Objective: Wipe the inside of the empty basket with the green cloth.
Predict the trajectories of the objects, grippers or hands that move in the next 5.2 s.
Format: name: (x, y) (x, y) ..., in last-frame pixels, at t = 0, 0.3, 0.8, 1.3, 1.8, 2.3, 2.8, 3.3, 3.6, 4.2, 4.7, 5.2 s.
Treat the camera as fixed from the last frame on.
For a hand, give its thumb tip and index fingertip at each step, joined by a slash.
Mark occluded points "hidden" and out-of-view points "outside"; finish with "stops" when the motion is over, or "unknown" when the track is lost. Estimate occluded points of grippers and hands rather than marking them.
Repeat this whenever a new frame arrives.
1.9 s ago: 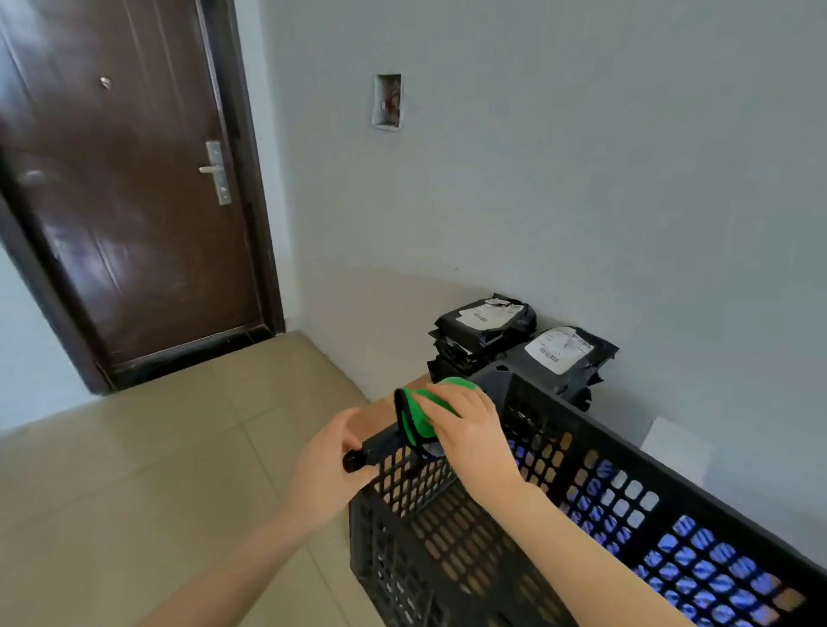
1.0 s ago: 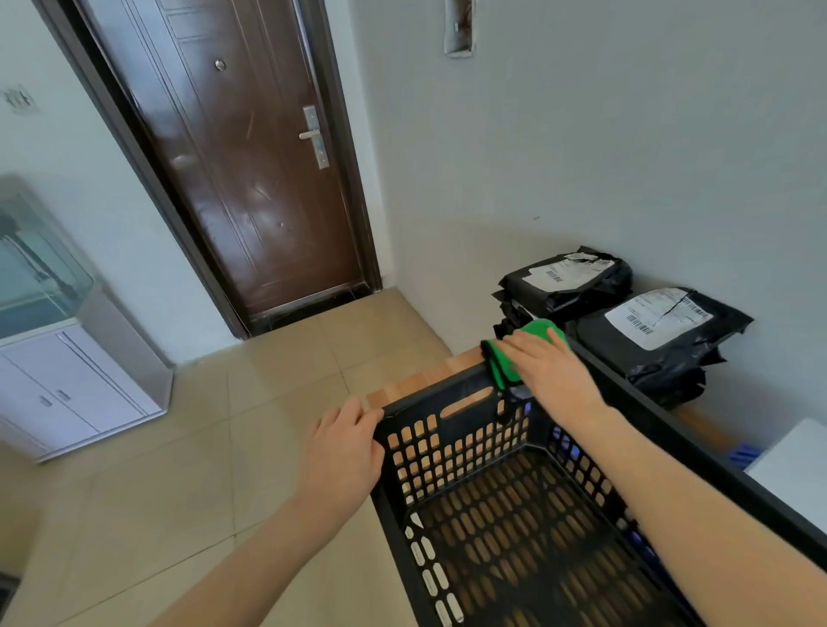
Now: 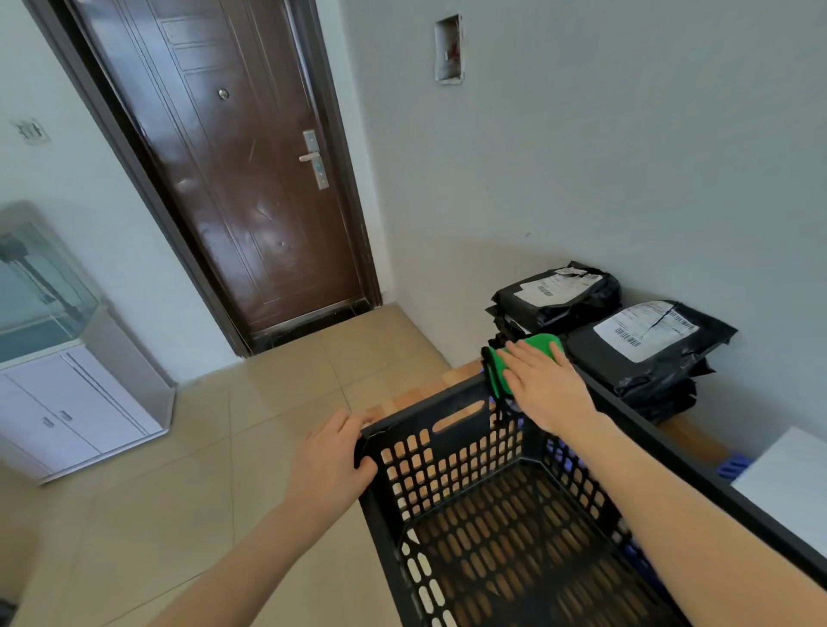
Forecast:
green and grey cloth: (519, 359) (441, 391) (492, 367) (546, 352) (659, 437) (579, 372) (553, 359) (574, 378) (695, 464) (633, 417) outside outside
left hand: (375, 448)/(378, 407) (377, 451)/(365, 381) (389, 451)/(391, 378) (480, 383)/(503, 353) (539, 386)/(563, 341) (531, 385)/(535, 303) (532, 389)/(529, 300) (542, 391)/(546, 314) (543, 408)/(563, 372) (557, 397)/(568, 363) (705, 504)/(749, 471) (686, 488)/(749, 439)
right hand: (506, 371)/(500, 345) (403, 417)/(403, 388) (465, 380)/(467, 356) (522, 363)/(538, 334) (643, 444)/(663, 433) (552, 368)/(570, 347) (533, 371)/(534, 334) (566, 404)/(575, 358) (672, 459)/(705, 466) (606, 411)/(642, 393) outside (765, 587)/(812, 551)

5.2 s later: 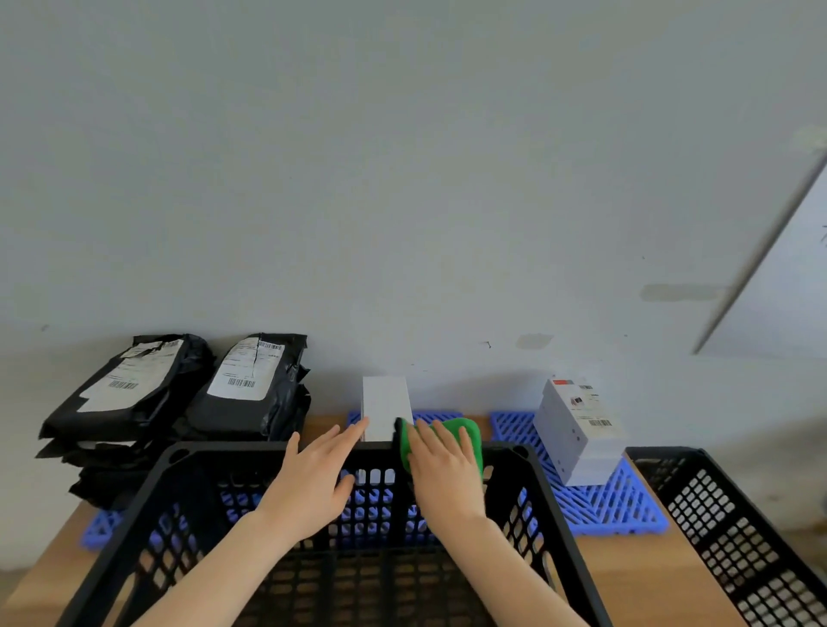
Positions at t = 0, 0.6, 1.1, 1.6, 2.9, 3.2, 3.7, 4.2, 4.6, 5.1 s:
green and grey cloth: (439, 442) (507, 455) (555, 583) (519, 480) outside (542, 536) (538, 518) outside outside (297, 571)
left hand: (354, 465)/(362, 406) (425, 501)/(435, 433) (447, 502)/(447, 437) (433, 521)/(436, 454) (436, 515)/(445, 442) (427, 528)/(441, 452) (430, 525)/(444, 447) (434, 518)/(447, 450) (288, 530)/(318, 470) (98, 485)/(125, 444)
right hand: (412, 481)/(413, 442) (530, 465)/(525, 425) (574, 575)/(569, 536) (531, 472)/(537, 436) outside (551, 507)/(561, 504) (553, 504)/(556, 472) outside outside (330, 532)/(307, 519)

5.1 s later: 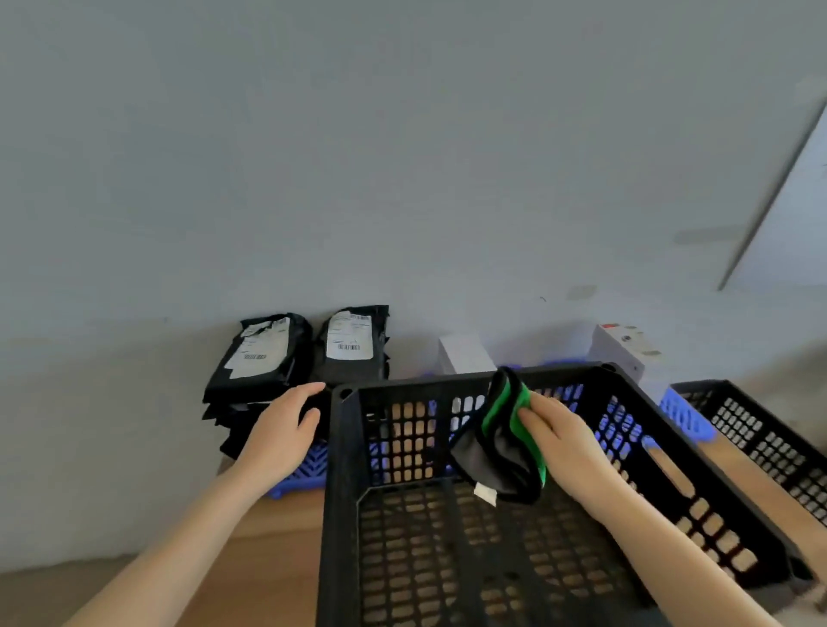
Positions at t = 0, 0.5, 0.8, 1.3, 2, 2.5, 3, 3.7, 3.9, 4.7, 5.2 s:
green and grey cloth: (501, 436) (415, 416) (396, 420) (352, 427) (348, 437) (348, 453) (358, 564) (363, 574) (357, 500) (357, 561) (354, 556)
left hand: (316, 407)/(321, 380) (329, 406)/(333, 381) (333, 415)/(339, 392) (344, 416)/(339, 394) (328, 432)/(329, 411) (353, 415)/(326, 415) (358, 413)/(330, 412) (346, 424)/(335, 411) stops
right hand: (520, 407)/(500, 401) (426, 390)/(412, 381) (404, 397)/(397, 386) (355, 420)/(348, 402) (351, 431)/(348, 417) (353, 449)/(344, 436) (346, 583)/(341, 575) (355, 600)/(349, 599) (364, 503)/(355, 487) (360, 564)/(349, 540) (359, 560)/(347, 538)

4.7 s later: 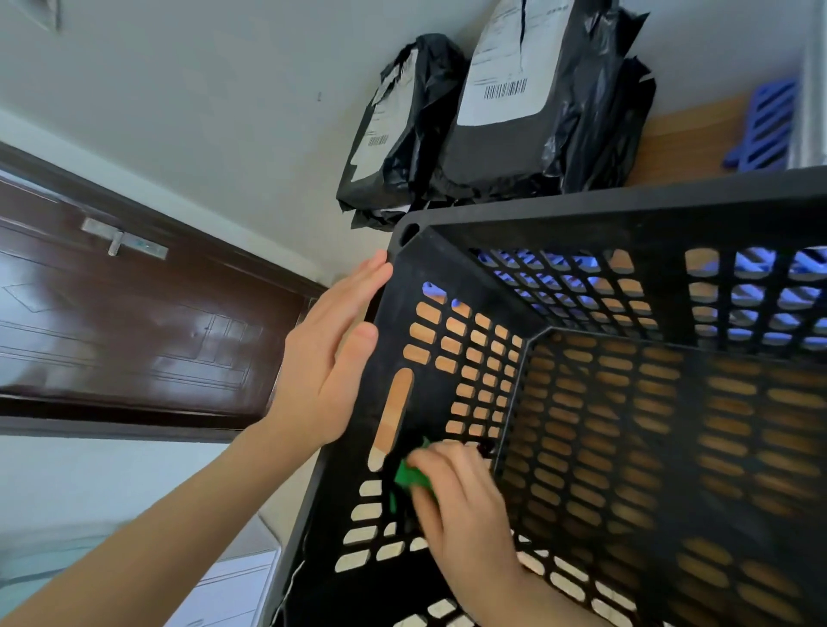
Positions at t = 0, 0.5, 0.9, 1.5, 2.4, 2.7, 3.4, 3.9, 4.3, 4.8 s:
green and grey cloth: (410, 478) (401, 475) (372, 432) (448, 308) (523, 335) (413, 267) (438, 294) (467, 323) (481, 335) (433, 311)
left hand: (366, 311)/(386, 265) (366, 311)/(386, 265) (361, 308)/(385, 265) (376, 317)/(390, 257) (383, 316)/(390, 247) (378, 285)/(381, 237) (381, 313)/(387, 246) stops
right hand: (415, 482)/(406, 449) (409, 481)/(398, 450) (379, 440)/(370, 412) (454, 319)/(457, 286) (525, 339)/(534, 315) (428, 278)/(429, 250) (436, 308)/(439, 271) (472, 336)/(479, 293) (475, 352)/(476, 321) (412, 338)/(414, 291)

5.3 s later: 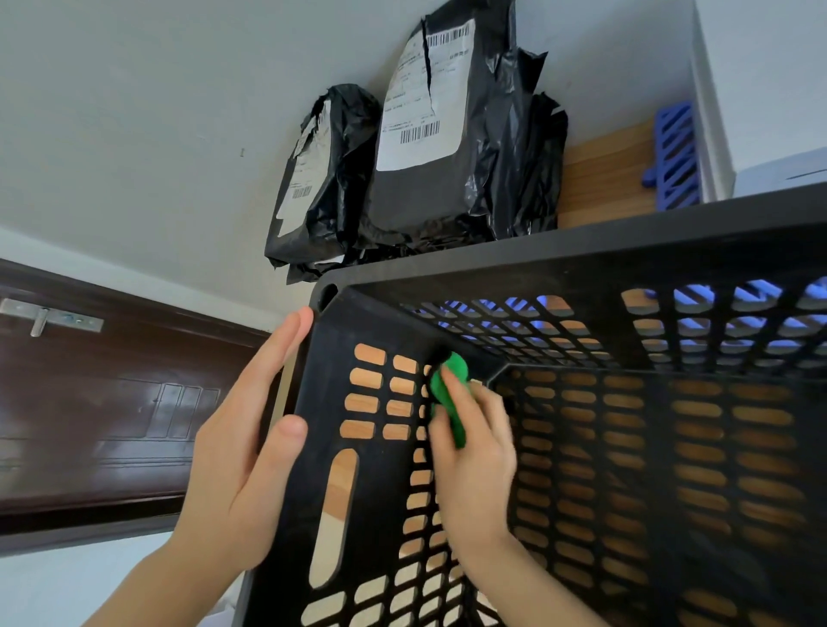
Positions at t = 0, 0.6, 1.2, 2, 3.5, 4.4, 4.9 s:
green and grey cloth: (450, 392) (474, 428) (473, 441) (454, 456) (371, 594) outside outside
left hand: (304, 396)/(303, 315) (297, 397)/(299, 314) (322, 398)/(319, 311) (330, 404)/(326, 309) (315, 397)/(307, 313) (237, 601)/(250, 510) outside/(242, 527)
right hand: (441, 415)/(447, 368) (468, 452)/(469, 404) (465, 476)/(463, 420) (442, 486)/(435, 444) (366, 613)/(346, 571) outside/(347, 622) outside

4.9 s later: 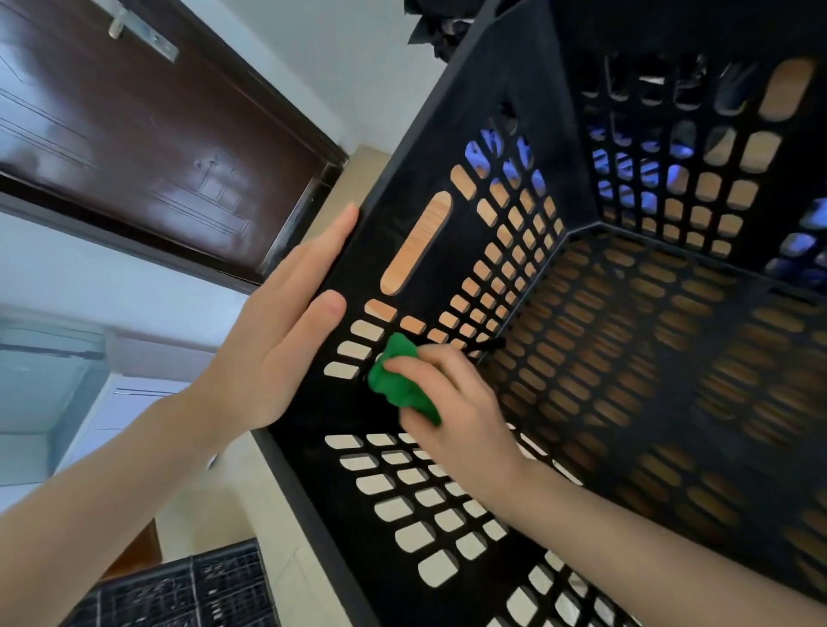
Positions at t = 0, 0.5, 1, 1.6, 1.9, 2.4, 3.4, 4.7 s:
green and grey cloth: (402, 376) (440, 404) (372, 402) (404, 402) (437, 397) (450, 362) (440, 197) (573, 340)
left hand: (339, 282)/(353, 205) (340, 287)/(349, 210) (337, 284)/(348, 209) (341, 286)/(350, 209) (340, 287)/(350, 207) (341, 286)/(354, 210) (349, 291)/(359, 209) (319, 315)/(331, 215)
right hand: (409, 399)/(395, 356) (454, 427)/(431, 401) (398, 416)/(364, 396) (426, 418)/(391, 396) (451, 416)/(429, 390) (458, 369)/(444, 347) (464, 196)/(445, 164) (582, 296)/(595, 233)

